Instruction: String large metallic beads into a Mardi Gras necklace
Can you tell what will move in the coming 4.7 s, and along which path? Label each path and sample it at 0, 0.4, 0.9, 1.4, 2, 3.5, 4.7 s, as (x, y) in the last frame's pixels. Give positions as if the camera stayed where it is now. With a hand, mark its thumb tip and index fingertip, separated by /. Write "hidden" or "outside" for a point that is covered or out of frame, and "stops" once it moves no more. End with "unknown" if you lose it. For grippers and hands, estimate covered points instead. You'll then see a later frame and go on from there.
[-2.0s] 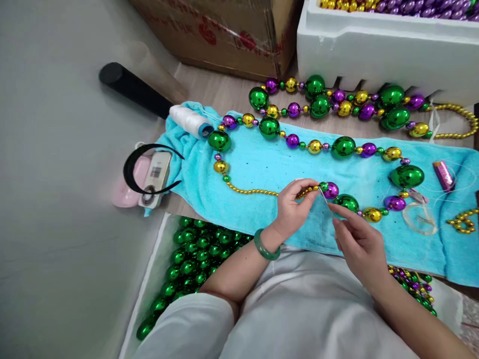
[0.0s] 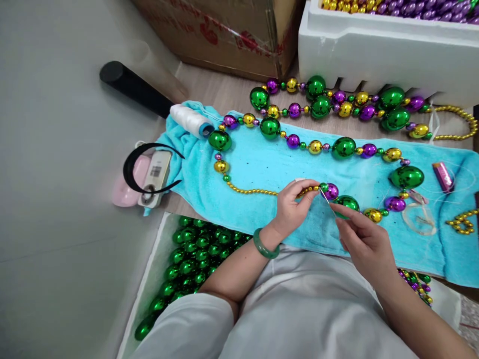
threaded metal needle: (326, 198) (326, 198) (327, 201) (323, 190) (335, 200) (339, 157) (334, 181)
left hand: (318, 191)/(320, 186) (316, 191)/(321, 186) (317, 192)/(321, 188) (320, 189)/(318, 183) (318, 188)/(318, 183) (324, 192)/(324, 190) (329, 191)/(327, 190)
right hand: (338, 223)/(329, 206) (338, 222)/(329, 206) (338, 220)/(330, 206) (334, 212)/(327, 200) (348, 214)/(337, 205) (333, 173)/(328, 177) (330, 187)/(326, 183)

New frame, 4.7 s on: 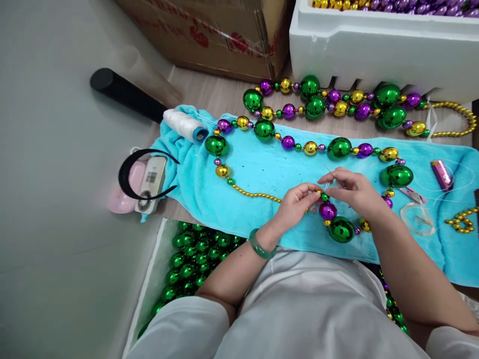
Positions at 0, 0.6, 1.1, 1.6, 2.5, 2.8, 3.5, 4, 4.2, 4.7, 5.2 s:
green, purple and gold bead necklace: (311, 149) (311, 148) (310, 149) (310, 149) (310, 149) (314, 148) (314, 148) (325, 160) (317, 157) (313, 156) (312, 154)
threaded metal needle: (329, 183) (328, 181) (328, 179) (328, 178) (330, 177) (441, 160) (442, 156) (445, 147) hidden hidden hidden
left hand: (325, 194)/(323, 192) (322, 196)/(322, 194) (322, 196)/(322, 195) (310, 189)/(310, 187) (304, 191)/(308, 195) (311, 194)/(314, 197) (303, 178)/(305, 176) (316, 176)/(312, 179) (335, 184)/(334, 186) (331, 195)/(327, 201) (322, 186)/(320, 190)
right hand: (325, 190)/(321, 186) (396, 157)/(398, 143) (321, 198)/(321, 195) (335, 192)/(334, 189) (341, 186)/(340, 188) (433, 180)/(422, 172) (335, 186)/(331, 187) (417, 196)/(422, 199) (350, 198)/(353, 198) (319, 187)/(321, 188) (325, 188)/(326, 191)

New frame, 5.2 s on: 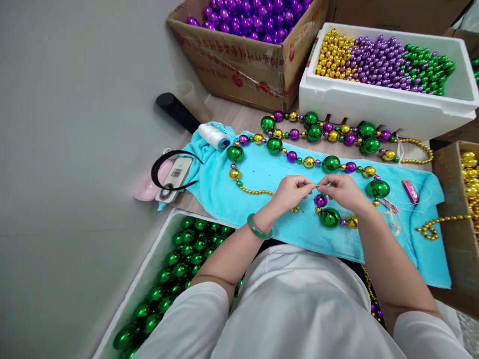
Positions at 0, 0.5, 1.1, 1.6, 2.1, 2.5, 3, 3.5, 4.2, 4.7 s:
left hand: (315, 186)/(314, 190) (314, 184)/(312, 187) (318, 191)/(322, 190) (310, 181)/(311, 187) (309, 183)/(308, 187) (312, 193)/(312, 186) (313, 191)/(318, 192) (312, 186)/(309, 190) (310, 197)/(312, 199) (296, 202)/(293, 208)
right hand: (317, 188)/(318, 191) (320, 204)/(314, 204) (320, 195)/(316, 193) (321, 187)/(315, 184) (315, 189)/(311, 186) (312, 195)/(312, 199) (316, 192)/(317, 193) (312, 197)/(310, 197) (309, 199)/(312, 199) (324, 202)/(326, 203)

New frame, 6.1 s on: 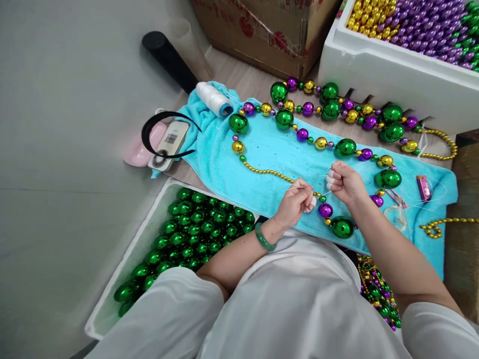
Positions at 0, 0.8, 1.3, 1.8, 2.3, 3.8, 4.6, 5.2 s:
left hand: (314, 188)/(309, 191) (319, 204)/(316, 206) (321, 198)/(324, 202) (315, 196)/(319, 201) (321, 196)/(319, 202) (323, 194)/(322, 199) (325, 195)/(317, 199) (325, 189)/(323, 193)
right hand: (331, 165)/(338, 170) (310, 173)/(322, 170) (318, 179)/(323, 178) (326, 192)/(329, 195) (331, 190)/(332, 193) (333, 190)/(331, 194) (335, 193)/(333, 193) (300, 232)/(303, 201)

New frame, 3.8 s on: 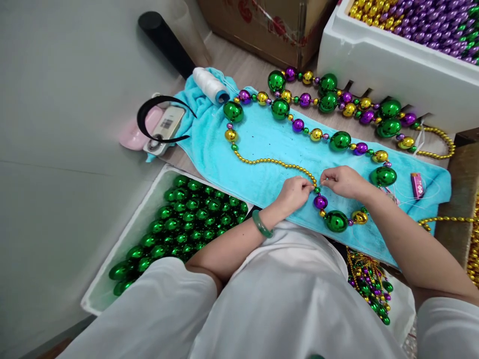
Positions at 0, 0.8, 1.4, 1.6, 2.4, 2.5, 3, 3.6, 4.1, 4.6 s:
right hand: (324, 183)/(322, 187) (325, 185)/(323, 186) (288, 221)/(293, 191) (287, 248)/(276, 223) (317, 196)/(313, 191) (316, 197)/(317, 192) (320, 188)/(318, 188) (338, 162)/(345, 169) (333, 164)/(344, 168) (299, 184)/(309, 192)

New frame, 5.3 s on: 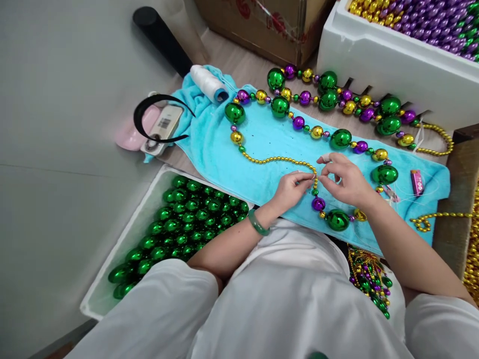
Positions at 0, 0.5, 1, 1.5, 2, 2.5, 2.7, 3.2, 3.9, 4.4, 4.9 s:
left hand: (314, 181)/(318, 179) (315, 180)/(319, 175) (316, 187)/(321, 185) (320, 178)/(320, 163) (321, 184)/(312, 153) (312, 188)/(312, 158) (310, 184)/(312, 161) (307, 182)/(313, 171) (316, 191)/(314, 187) (305, 190)/(304, 190) (282, 189)/(287, 193)
right hand: (320, 179)/(322, 183) (322, 168)/(328, 174) (314, 168)/(316, 172) (322, 169)/(322, 173) (314, 183)/(316, 185) (316, 179)/(314, 177) (317, 179)/(316, 177) (316, 187)/(317, 189) (318, 186)/(318, 188) (323, 186)/(324, 187) (341, 188)/(339, 191)

